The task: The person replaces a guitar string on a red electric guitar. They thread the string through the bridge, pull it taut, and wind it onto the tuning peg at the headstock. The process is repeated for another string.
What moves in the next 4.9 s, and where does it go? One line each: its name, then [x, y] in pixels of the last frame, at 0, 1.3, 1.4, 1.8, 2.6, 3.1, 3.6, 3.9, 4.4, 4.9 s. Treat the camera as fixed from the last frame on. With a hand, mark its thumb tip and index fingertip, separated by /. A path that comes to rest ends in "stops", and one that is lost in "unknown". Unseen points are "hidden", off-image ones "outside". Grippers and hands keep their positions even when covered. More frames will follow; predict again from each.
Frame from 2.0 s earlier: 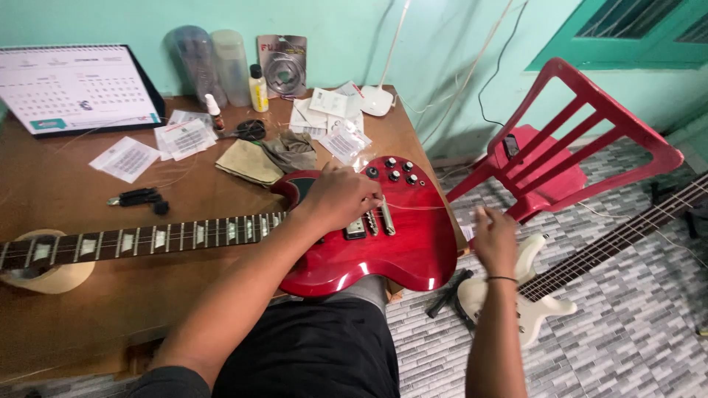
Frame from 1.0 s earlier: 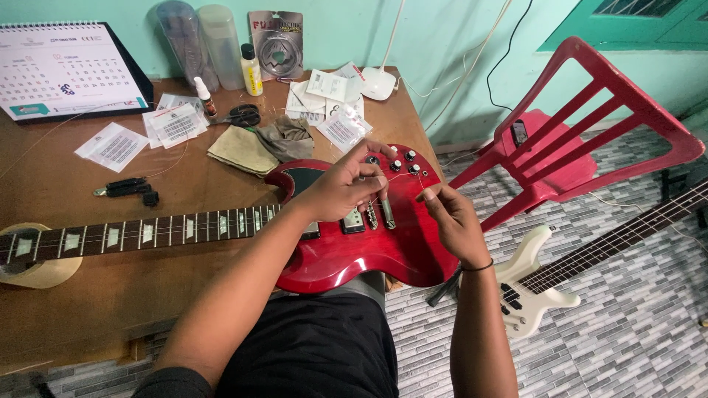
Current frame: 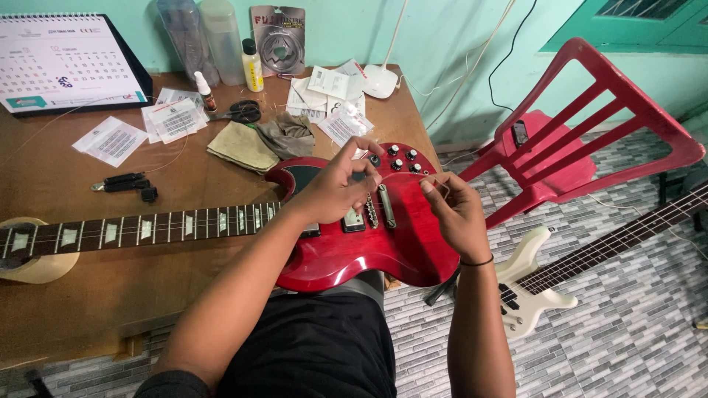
thin metal guitar string: [403, 174] [398, 203] [397, 202] [390, 238] [395, 243] [400, 246] [383, 252] [376, 253] [377, 239] [381, 236]
left hand: [377, 181]/[378, 153] [382, 204]/[383, 183] [378, 198]/[379, 178] [387, 209]/[392, 188] [384, 215]/[384, 191] [385, 215]/[387, 189] [373, 197]/[377, 186] [378, 211]/[384, 205] [380, 205]/[379, 205] [372, 205]/[372, 207]
right hand: [424, 184]/[422, 185] [408, 206]/[400, 199] [405, 209]/[399, 202] [393, 211]/[387, 200] [397, 211]/[396, 208] [395, 213]/[390, 209] [404, 212]/[405, 214] [395, 208]/[394, 215] [389, 214]/[387, 206] [395, 215]/[395, 214]

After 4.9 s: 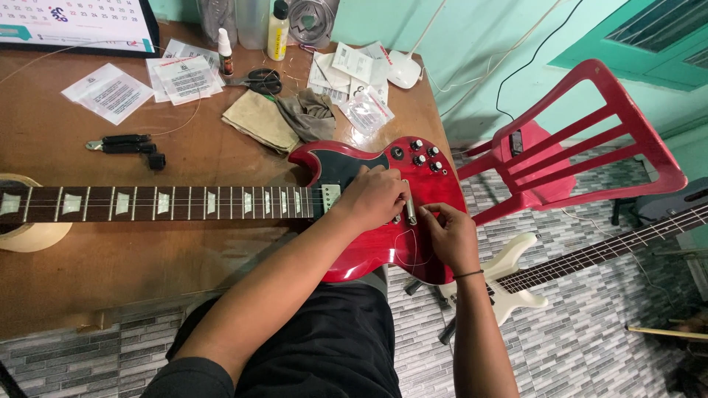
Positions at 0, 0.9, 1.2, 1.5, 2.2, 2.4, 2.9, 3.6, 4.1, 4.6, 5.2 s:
thin metal guitar string: [407, 232] [413, 229] [412, 228] [411, 228] [419, 229] [421, 228] [450, 216] [449, 215] [442, 209] [440, 203] [443, 221]
left hand: [403, 201]/[403, 203] [401, 222]/[397, 206] [400, 221]/[397, 208] [401, 222]/[396, 209] [403, 210]/[400, 209] [412, 212]/[407, 207] [415, 212]/[413, 208] [405, 188]/[399, 194] [424, 213]/[427, 200] [438, 193]/[430, 203] [438, 174]/[444, 194]
right hand: [423, 213]/[421, 211] [426, 213]/[424, 211] [423, 212]/[421, 212] [417, 212]/[415, 212] [420, 214]/[418, 213] [421, 215]/[417, 211] [456, 221]/[459, 202] [459, 221]/[461, 211] [453, 205]/[450, 208] [449, 212]/[447, 203] [460, 206]/[459, 204]

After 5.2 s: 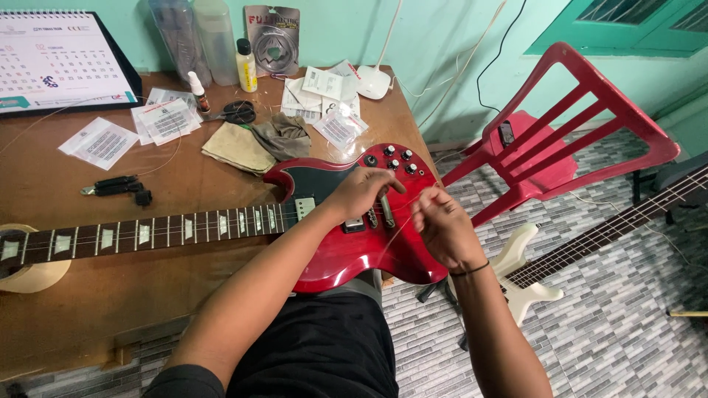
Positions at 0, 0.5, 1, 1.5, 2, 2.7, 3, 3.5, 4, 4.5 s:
thin metal guitar string: [406, 219] [441, 205] [398, 186] [360, 188] [391, 213] [385, 210] [383, 208] [346, 208] [214, 175] outside
left hand: [392, 174]/[402, 192] [397, 216]/[400, 203] [375, 174]/[374, 172] [348, 159]/[334, 159] [335, 206]/[330, 197] [341, 212]/[340, 215] [348, 207]/[347, 209] [314, 185]/[312, 184] [31, 103]/[37, 122] outside
right hand: [423, 203]/[422, 201] [543, 165]/[523, 150] [426, 179]/[418, 172] [375, 213]/[373, 208] [407, 223]/[404, 216] [396, 211]/[389, 205] [395, 207]/[394, 210] [394, 213]/[391, 212] [347, 207]/[342, 194] [55, 235]/[71, 239]

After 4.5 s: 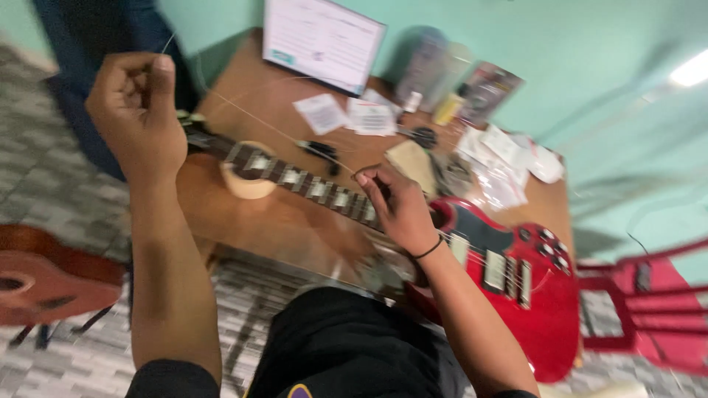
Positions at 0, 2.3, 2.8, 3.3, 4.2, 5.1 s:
thin metal guitar string: [271, 126] [164, 133] [162, 136] [156, 129] [108, 79] [141, 105]
right hand: [362, 179]/[359, 185] [174, 108]/[173, 109] [174, 108]/[173, 110] [165, 102]/[171, 112] [174, 93]/[170, 96] [164, 113]/[163, 115]

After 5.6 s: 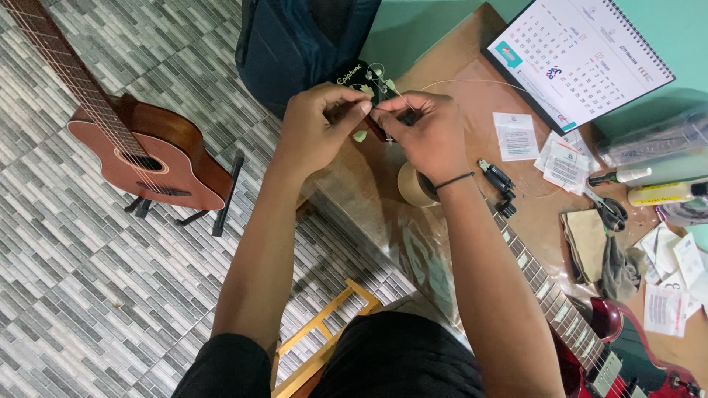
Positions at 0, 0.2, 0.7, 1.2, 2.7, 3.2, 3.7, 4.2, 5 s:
thin metal guitar string: [372, 111] [377, 117] [349, 137] [348, 142] [344, 117] [344, 119] [345, 117] [344, 125] [373, 138]
left hand: [370, 106]/[369, 96] [370, 112]/[372, 102] [356, 95]/[358, 97] [369, 106]/[367, 98] [358, 125]/[361, 103] [360, 113]/[362, 100] [360, 113]/[363, 97] [359, 113]/[363, 98] [357, 105]/[356, 105]
right hand: [380, 115]/[379, 110] [382, 114]/[378, 110] [385, 103]/[388, 112] [383, 100]/[385, 112] [388, 102]/[387, 108] [387, 102]/[386, 107] [389, 100]/[387, 105] [388, 101]/[385, 106] [386, 90]/[380, 94]

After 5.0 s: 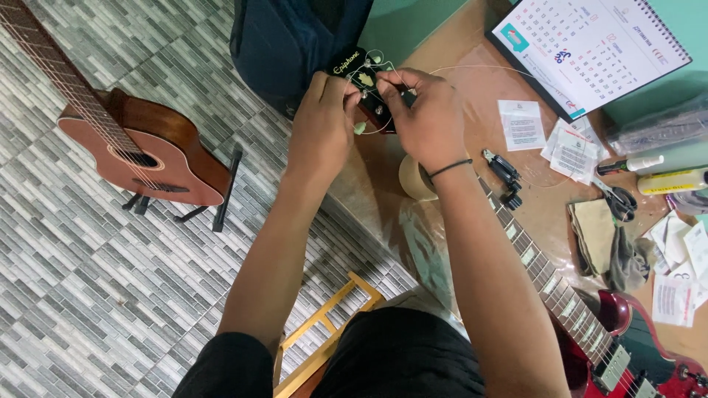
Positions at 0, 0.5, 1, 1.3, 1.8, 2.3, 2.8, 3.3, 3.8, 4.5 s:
thin metal guitar string: [371, 132] [355, 109] [362, 151] [366, 162] [334, 146] [321, 132] [358, 163] [373, 165] [394, 162] [429, 145]
left hand: [354, 96]/[353, 97] [324, 150]/[322, 154] [359, 264]/[364, 268] [374, 264]/[375, 271] [303, 236]/[315, 236] [232, 209]/[247, 210] [317, 256]/[328, 256] [349, 264]/[362, 264] [389, 255]/[399, 248] [380, 114]/[378, 103]
right hand: [384, 80]/[378, 84] [390, 78]/[388, 85] [385, 86]/[382, 86] [384, 86]/[386, 89] [380, 74]/[383, 84] [370, 84]/[373, 91] [381, 96]/[379, 104] [406, 129]/[391, 106] [370, 129]/[374, 124] [401, 133]/[393, 127]

